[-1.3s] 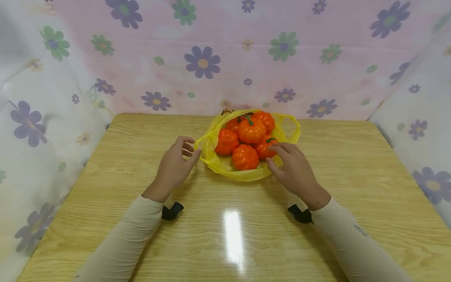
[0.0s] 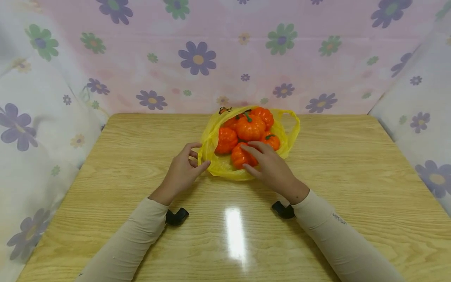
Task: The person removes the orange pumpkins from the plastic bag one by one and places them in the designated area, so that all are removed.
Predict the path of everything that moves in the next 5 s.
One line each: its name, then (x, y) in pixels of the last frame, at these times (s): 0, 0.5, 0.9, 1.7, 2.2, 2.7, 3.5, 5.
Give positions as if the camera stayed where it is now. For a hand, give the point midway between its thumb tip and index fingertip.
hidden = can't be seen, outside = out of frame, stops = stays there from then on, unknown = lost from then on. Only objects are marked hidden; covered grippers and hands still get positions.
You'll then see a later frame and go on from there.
small orange pumpkin: (245, 156) (245, 158) (246, 159) (246, 158) (250, 158) (256, 155) (268, 148) (305, 131)
left hand: (210, 154) (209, 160) (210, 164) stops
right hand: (247, 157) (245, 161) (247, 162) (247, 160) (251, 162) (259, 158) (274, 149) (311, 128)

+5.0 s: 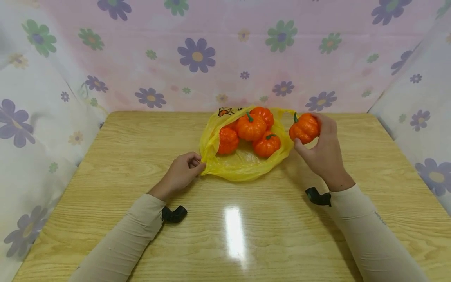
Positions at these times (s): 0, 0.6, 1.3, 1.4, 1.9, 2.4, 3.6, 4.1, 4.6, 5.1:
small orange pumpkin: (304, 128) (314, 127) (315, 133) (314, 134) (312, 138) (314, 139) (311, 140) stops
right hand: (311, 126) (321, 123) (321, 130) (321, 131) (318, 135) (323, 135) (323, 135) (306, 129) (282, 132) (267, 130)

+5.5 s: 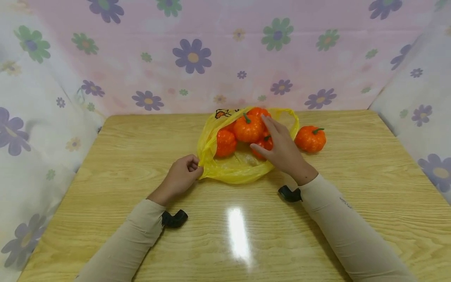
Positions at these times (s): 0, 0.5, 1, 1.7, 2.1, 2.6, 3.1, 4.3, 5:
small orange pumpkin: (248, 128) (247, 129) (247, 129) (249, 130) (249, 131) (251, 133) (255, 134) (285, 129) (306, 119)
right hand: (261, 131) (257, 131) (258, 131) (261, 134) (261, 135) (264, 138) (268, 139) (299, 133) (320, 123)

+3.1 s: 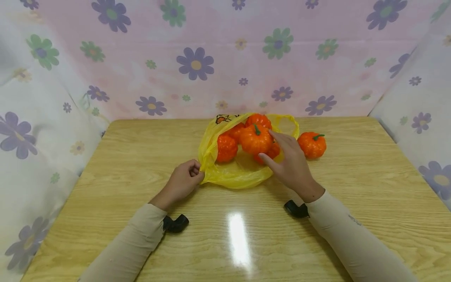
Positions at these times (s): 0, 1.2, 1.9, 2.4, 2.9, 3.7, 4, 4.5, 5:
small orange pumpkin: (256, 139) (286, 134) (307, 125) (325, 119) (336, 120) (340, 133) (339, 138) stops
right hand: (269, 144) (300, 138) (320, 128) (337, 122) (348, 123) (353, 132) (353, 136) stops

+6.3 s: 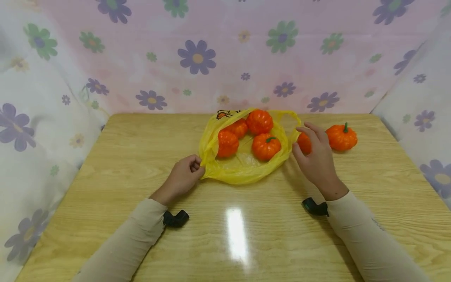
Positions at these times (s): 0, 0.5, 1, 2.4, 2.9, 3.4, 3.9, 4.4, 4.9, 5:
small orange pumpkin: (266, 147) (266, 147) (266, 147) (266, 148) (265, 148) (264, 150) (265, 146) (272, 147) (278, 148) (281, 148)
right hand: (300, 136) (278, 140) (269, 142) (268, 149) (267, 150) (266, 153) (267, 152) (275, 153) (282, 154) (284, 154)

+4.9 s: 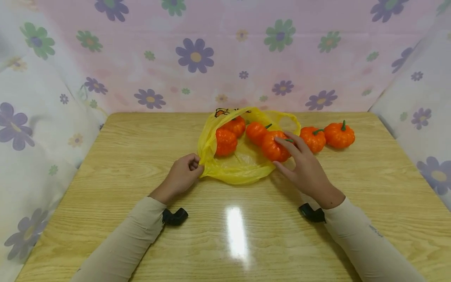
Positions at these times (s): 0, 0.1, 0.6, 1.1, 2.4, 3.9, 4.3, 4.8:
small orange pumpkin: (276, 146) (279, 147) (286, 148) (285, 150) (307, 155) (313, 155) stops
right hand: (280, 152) (283, 152) (290, 153) (289, 155) (311, 157) (311, 150) (300, 151) (285, 150)

